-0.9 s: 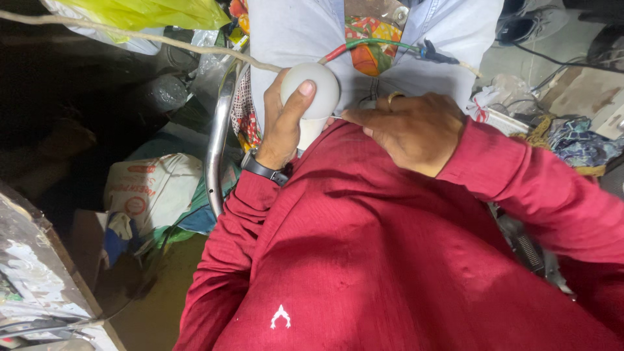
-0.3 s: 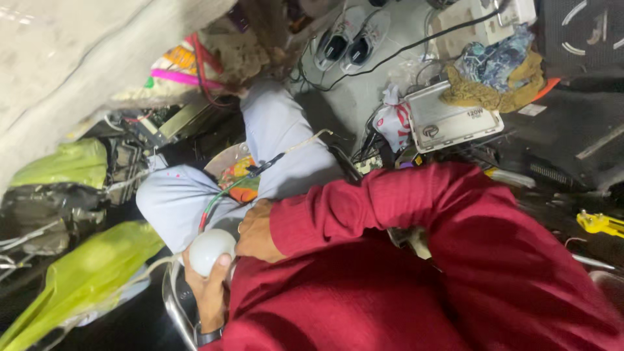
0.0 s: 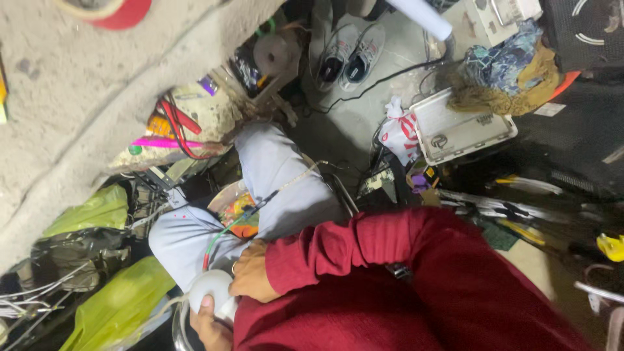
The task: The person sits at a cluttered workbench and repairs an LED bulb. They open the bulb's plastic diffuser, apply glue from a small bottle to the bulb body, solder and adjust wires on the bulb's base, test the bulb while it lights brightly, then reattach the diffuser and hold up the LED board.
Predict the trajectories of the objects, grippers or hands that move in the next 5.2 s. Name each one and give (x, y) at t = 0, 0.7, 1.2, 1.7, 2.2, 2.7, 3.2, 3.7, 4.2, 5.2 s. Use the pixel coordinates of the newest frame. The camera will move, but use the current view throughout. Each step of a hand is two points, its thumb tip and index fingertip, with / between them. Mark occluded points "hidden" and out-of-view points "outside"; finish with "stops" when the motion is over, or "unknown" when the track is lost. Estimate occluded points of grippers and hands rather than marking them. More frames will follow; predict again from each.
white plastic bulb diffuser dome: (212, 292) (206, 293) (210, 292) (228, 284) (232, 277) (232, 274) (225, 272) (229, 273) (236, 268) (241, 268)
white bulb body with LED board: (226, 311) (226, 311) (230, 310) (248, 306) (254, 301) (254, 296) (249, 296) (252, 296) (259, 291) (262, 295)
thin metal prying tool: hidden hidden hidden (247, 269) (253, 284) (252, 280) (246, 277) (251, 276) (251, 277) (272, 266)
left hand: (205, 297)/(206, 274) (198, 286)/(200, 270) (201, 281)/(201, 266) (223, 287)/(218, 263) (228, 277)/(228, 261) (224, 272)/(224, 253) (207, 277)/(226, 254) (216, 275)/(226, 253) (230, 265)/(231, 253) (245, 263)/(234, 260)
right hand: (252, 291)/(243, 292) (250, 299)/(248, 291) (251, 295)/(250, 285) (277, 266)/(253, 264) (281, 270)/(252, 278) (275, 268)/(249, 273) (268, 267)/(241, 274) (272, 266)/(248, 273) (272, 268)/(249, 273) (287, 262)/(284, 258)

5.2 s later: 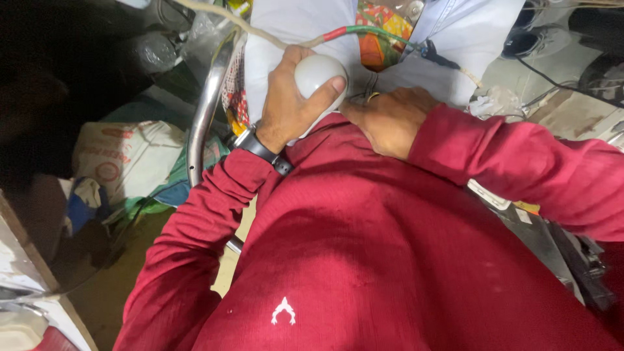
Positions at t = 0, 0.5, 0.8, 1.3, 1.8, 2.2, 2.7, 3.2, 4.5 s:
white plastic bulb diffuser dome: (321, 80) (320, 81) (319, 81) (319, 76) (318, 79) (323, 84) (312, 85) (328, 62) outside
white bulb body with LED board: (310, 125) (323, 113) (322, 114) (315, 117) (312, 124) (310, 130) (301, 124) (304, 118) (328, 59)
left hand: (340, 83)/(317, 62) (341, 86)/(318, 62) (340, 85)/(317, 62) (340, 72)/(318, 52) (339, 86)/(319, 56) (343, 113)/(328, 53) (315, 92)/(312, 54) (297, 95)/outside (345, 118)/(344, 10)
right hand: (362, 127)/(351, 117) (358, 122)/(359, 120) (354, 123)/(355, 121) (352, 121)/(352, 114) (350, 126)/(354, 117) (351, 127)/(379, 129) outside (436, 97)/outside (498, 45)/outside

